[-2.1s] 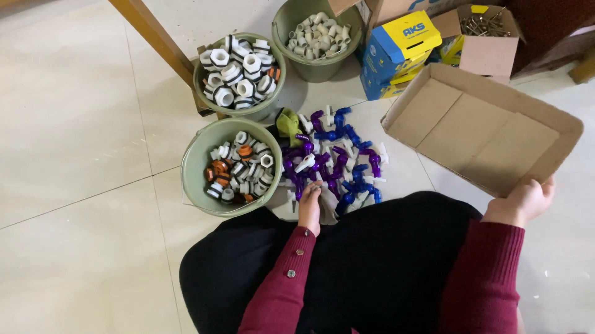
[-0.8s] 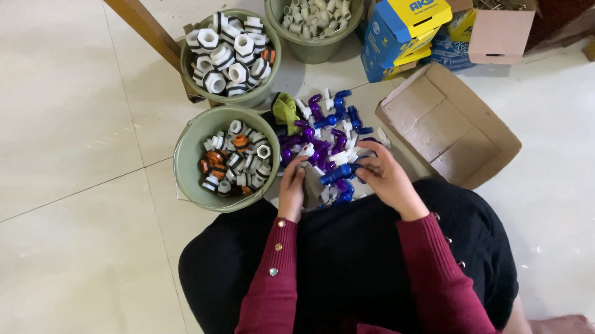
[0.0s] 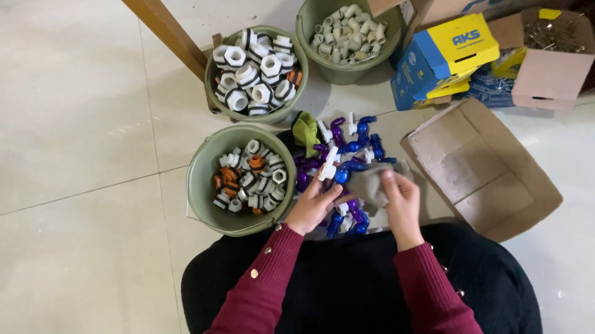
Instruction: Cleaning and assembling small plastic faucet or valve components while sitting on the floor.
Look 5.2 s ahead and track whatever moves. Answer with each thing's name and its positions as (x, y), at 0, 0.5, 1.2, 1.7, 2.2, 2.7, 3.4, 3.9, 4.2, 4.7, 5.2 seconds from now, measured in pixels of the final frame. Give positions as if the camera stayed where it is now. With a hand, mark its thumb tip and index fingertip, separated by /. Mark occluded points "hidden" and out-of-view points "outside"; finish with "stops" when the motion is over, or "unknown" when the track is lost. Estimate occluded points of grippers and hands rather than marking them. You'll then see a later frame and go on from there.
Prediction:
gray cleaning cloth: (374, 184) (397, 180) (352, 181) (361, 202) (366, 207) (360, 209) (374, 196) (363, 202) (401, 186) (358, 188) (361, 199)
blue plastic faucet with white handle: (341, 171) (334, 174) (343, 178) (348, 195) (351, 191) (347, 198) (348, 193) (344, 208) (347, 201) (354, 209) (335, 203)
left hand: (335, 186)/(328, 160) (327, 181)/(336, 165) (326, 176)/(343, 176) (344, 203)/(350, 195) (340, 197)/(346, 189) (344, 206)/(341, 192) (323, 194)/(340, 189) (336, 192)/(348, 207) (332, 188)/(344, 213) (343, 195)/(354, 217) (351, 207)/(345, 205)
right hand: (379, 169)/(373, 174) (433, 182)/(420, 189) (337, 208)/(343, 199) (367, 185)/(369, 201) (368, 182)/(361, 180) (364, 188)/(359, 187) (373, 178)/(361, 177) (361, 204)/(359, 202) (357, 198)/(356, 185) (365, 194)/(370, 176) (365, 211)/(367, 220)

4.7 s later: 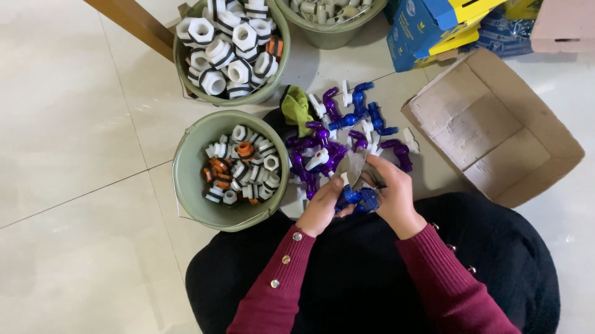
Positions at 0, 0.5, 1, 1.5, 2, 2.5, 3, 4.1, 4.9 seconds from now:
gray cleaning cloth: (355, 169) (358, 182) (356, 165) (386, 163) (361, 170) (373, 173) (365, 172) (357, 191) (356, 188)
blue plastic faucet with white handle: (351, 195) (330, 193) (331, 175) (347, 180) (345, 177) (347, 177) (346, 172) (338, 202) (344, 210)
left hand: (339, 179)/(353, 201) (348, 192)/(342, 191) (344, 181)/(338, 166) (353, 196)/(344, 163) (359, 198)/(333, 150) (335, 182)/(335, 154) (339, 186)/(335, 156) (336, 199)/(337, 176) (333, 183)/(326, 208)
right hand: (363, 175)/(367, 155) (364, 195)/(367, 204) (350, 179)/(352, 181) (352, 169)/(358, 165) (357, 169)/(357, 169) (368, 155)/(353, 154) (349, 183)/(354, 180) (349, 192)/(371, 198) (355, 183)/(362, 198)

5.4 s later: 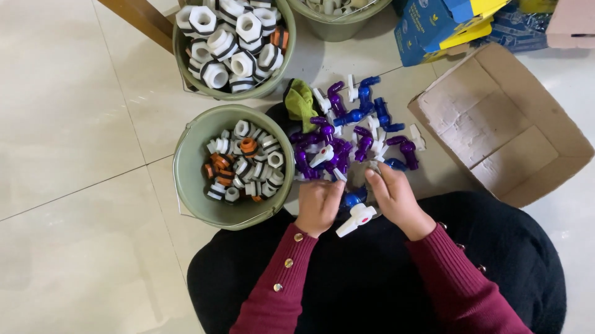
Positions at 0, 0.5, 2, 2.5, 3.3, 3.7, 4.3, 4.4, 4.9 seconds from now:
gray cleaning cloth: (373, 176) (391, 174) (382, 171) (360, 173) (352, 190) (364, 175) (352, 197) (355, 196) (363, 200)
blue plastic faucet with white handle: (353, 206) (351, 199) (347, 187) (336, 183) (340, 186) (356, 191) (341, 189) (342, 188) (349, 195)
left hand: (339, 184)/(333, 207) (330, 187)/(328, 202) (320, 168)/(329, 193) (336, 174)/(343, 198) (331, 174)/(336, 198) (335, 177)/(345, 205) (326, 174)/(336, 197) (326, 174)/(338, 197) (345, 187)/(350, 183)
right hand: (369, 172)/(373, 186) (403, 153)/(398, 168) (405, 148)/(381, 143) (358, 186)/(357, 166) (349, 199)/(351, 176) (377, 164)/(369, 158) (348, 193)/(349, 176) (350, 194)/(351, 178) (360, 191)/(357, 178)

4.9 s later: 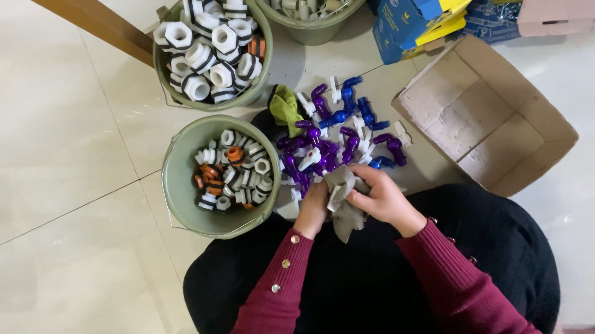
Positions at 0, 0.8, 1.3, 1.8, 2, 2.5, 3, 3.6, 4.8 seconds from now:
gray cleaning cloth: (346, 200) (356, 188) (394, 173) (365, 191) (362, 196) (354, 198) (404, 151) (397, 150) (355, 167)
blue plastic faucet with white handle: (336, 196) (343, 198) (340, 187) (347, 198) (341, 204) (323, 192) (453, 110) (439, 117) (439, 117)
left hand: (332, 188)/(337, 184) (322, 183)/(327, 204) (315, 181)/(329, 206) (326, 186)/(330, 211) (322, 184)/(328, 213) (313, 178)/(323, 199) (355, 193)/(350, 193) (338, 198)/(340, 172) (350, 185)/(340, 166)
right hand: (343, 192)/(339, 180) (364, 171)/(356, 172) (398, 146)/(391, 141) (354, 172)/(347, 173) (341, 185)/(343, 160) (343, 177)/(343, 159) (445, 122)/(429, 117) (415, 123)/(408, 122) (357, 163)/(356, 152)

